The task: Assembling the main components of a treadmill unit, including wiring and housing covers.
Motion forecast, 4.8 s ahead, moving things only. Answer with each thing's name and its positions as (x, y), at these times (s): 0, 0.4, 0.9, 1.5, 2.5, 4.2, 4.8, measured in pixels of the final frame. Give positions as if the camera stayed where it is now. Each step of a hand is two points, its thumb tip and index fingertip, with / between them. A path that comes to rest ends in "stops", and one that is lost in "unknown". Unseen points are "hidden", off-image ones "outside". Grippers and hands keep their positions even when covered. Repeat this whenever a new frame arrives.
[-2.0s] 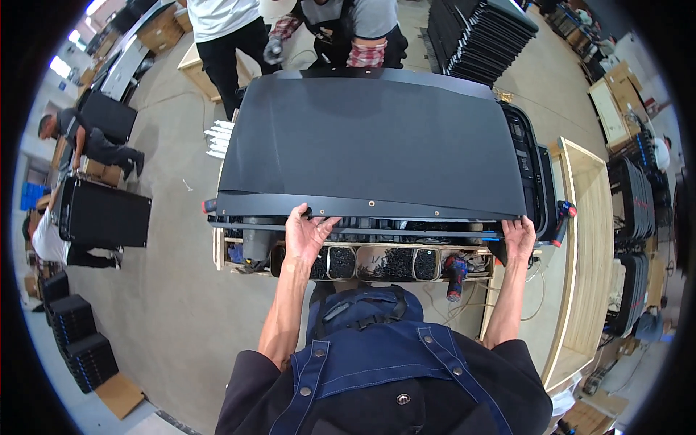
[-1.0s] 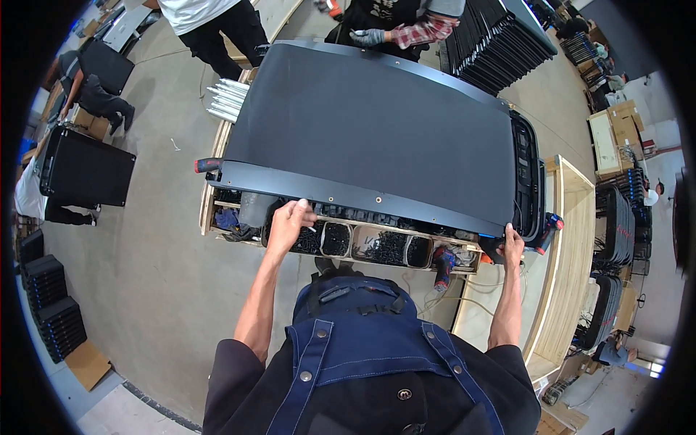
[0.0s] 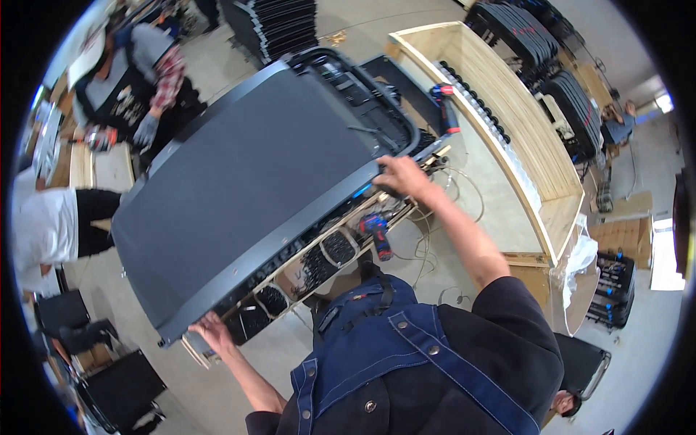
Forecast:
black treadmill deck with belt and side rails: (248, 187) (220, 200) stops
black pneumatic screwdriver with air hose: hidden (433, 166) (433, 166) (433, 166) (497, 160) (316, 221) (303, 218)
small black screw: hidden hidden hidden hidden hidden (302, 279) (279, 270)
left hand: (187, 326)/(193, 310) (304, 339)/(308, 343) (301, 319)/(305, 322) (319, 310)/(323, 314) (264, 319)/(263, 321) (298, 286)/(299, 276) (275, 275)/(276, 270)
right hand: (377, 181)/(380, 167) (447, 177)/(444, 178) (456, 167)/(456, 164) (418, 185)/(427, 181) (503, 146)/(495, 147) (303, 206)/(289, 189) (287, 210)/(284, 186)

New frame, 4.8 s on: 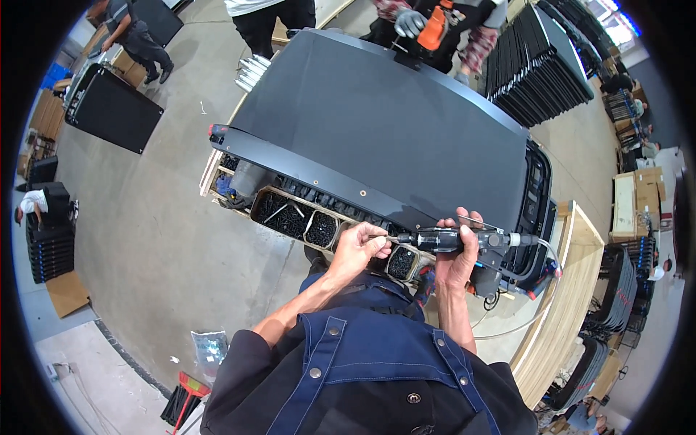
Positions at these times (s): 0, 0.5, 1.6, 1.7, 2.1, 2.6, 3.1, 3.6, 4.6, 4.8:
black pneumatic screwdriver with air hose: (451, 239) (436, 215) (368, 159) (368, 161) (377, 163) (384, 174) stops
small metal socket wrench: (275, 212) (275, 212) (275, 212) (275, 212) (275, 212) (279, 232) (284, 254) (290, 277) (341, 304) (348, 273)
small black screw: (388, 238) (383, 221) (360, 192) (359, 192) (359, 193) hidden hidden hidden hidden hidden
left hand: (382, 237)/(385, 234) (369, 218)/(369, 214) (316, 174)/(322, 178) (316, 173)/(323, 177) (314, 171)/(322, 176) (315, 175)/(322, 179) (289, 214)/(286, 205) (298, 252)/(302, 244) (341, 270)/(343, 265) (352, 275)/(350, 266)
right hand: (466, 229)/(474, 212) (451, 195)/(464, 186) (353, 178)/(349, 151) (353, 182)/(346, 157) (360, 178)/(365, 151) (360, 185)/(370, 152) (331, 245)/(335, 241) (327, 242)/(330, 239) (356, 271)/(357, 263) (362, 276)/(364, 270)

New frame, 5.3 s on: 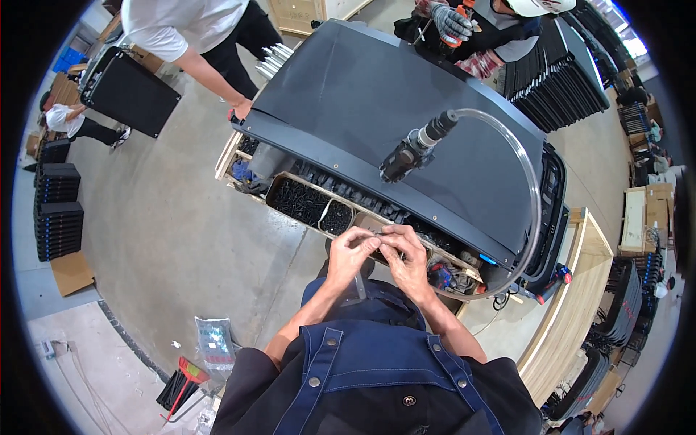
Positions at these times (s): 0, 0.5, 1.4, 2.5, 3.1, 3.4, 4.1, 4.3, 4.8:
black pneumatic screwdriver with air hose: (409, 153) (407, 149) (407, 156) (403, 163) (442, 160) (470, 222) (420, 290) (424, 291) (450, 304)
small metal socket wrench: (359, 279) (359, 222) (359, 213) (363, 222) (360, 208) (370, 225) (359, 191) (375, 186) (364, 179)
left hand: (379, 241)/(375, 238) (384, 190)/(384, 198) (394, 194)/(393, 197) (394, 204)/(396, 199) (376, 190)/(381, 191) (381, 209)/(385, 206) (373, 186)/(369, 183) (381, 180)/(378, 176) (371, 174)/(379, 171)
right hand: (385, 246)/(384, 240) (376, 174)/(386, 137) (389, 168)/(414, 145) (385, 175)/(406, 157) (452, 162)/(477, 140) (494, 217)/(500, 209) (438, 282)/(437, 282) (437, 284)/(436, 281) (462, 301)/(455, 297)

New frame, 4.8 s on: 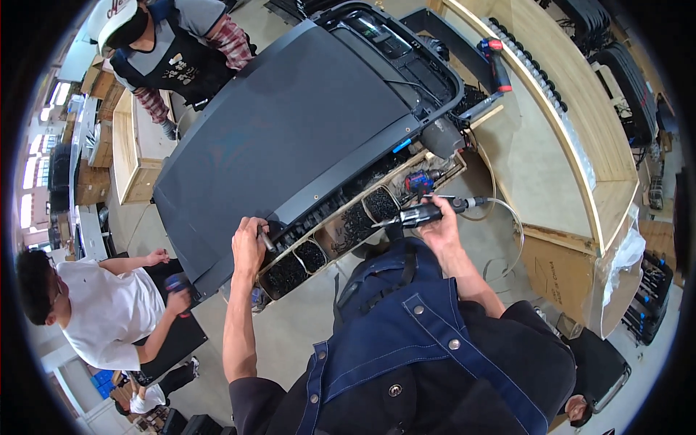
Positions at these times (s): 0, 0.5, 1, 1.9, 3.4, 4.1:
black pneumatic screwdriver with air hose: (427, 212) (437, 211) (431, 218) (428, 233) (425, 182) (492, 222)
small metal socket wrench: (265, 239) hidden hidden (303, 283) (293, 279) (293, 279)
left hand: (263, 232)/(263, 225) (262, 237)/(266, 231) (263, 234)/(265, 228) (299, 276)/(287, 271) (388, 169)/(385, 146) (494, 227)/(486, 215)
right hand: (436, 195)/(430, 197) (449, 194)/(440, 197) (445, 200)/(439, 201) (428, 210)/(420, 215) (432, 202)/(399, 213) (503, 214)/(508, 213)

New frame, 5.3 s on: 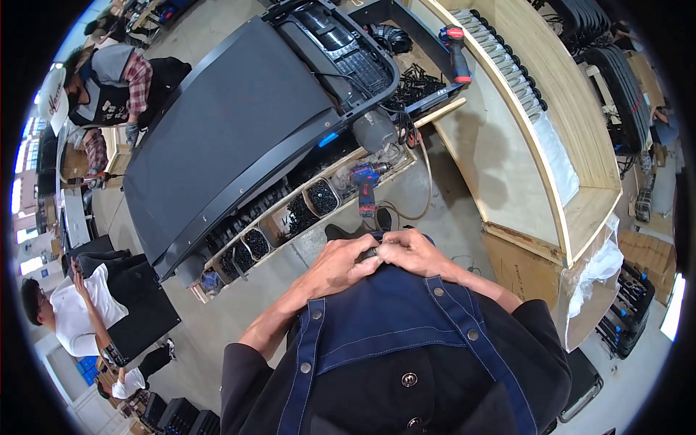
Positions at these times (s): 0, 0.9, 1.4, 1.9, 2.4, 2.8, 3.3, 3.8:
black pneumatic screwdriver with air hose: (364, 256) (348, 268) (336, 276) (334, 280) (339, 275) (340, 276) (338, 278) (320, 286)
left hand: (379, 262)/(372, 255) (369, 265)/(362, 260) (371, 268)/(365, 262) (371, 270)/(367, 262) (369, 262)/(364, 252) (373, 263)/(367, 259) (372, 259)/(367, 253) (357, 262)/(351, 253)
right hand: (380, 246)/(386, 260) (364, 252)/(381, 263) (368, 252)/(383, 263) (373, 251)/(387, 263) (367, 239)/(377, 258) (370, 247)/(380, 262) (373, 239)/(380, 255) (422, 208)/(418, 216)

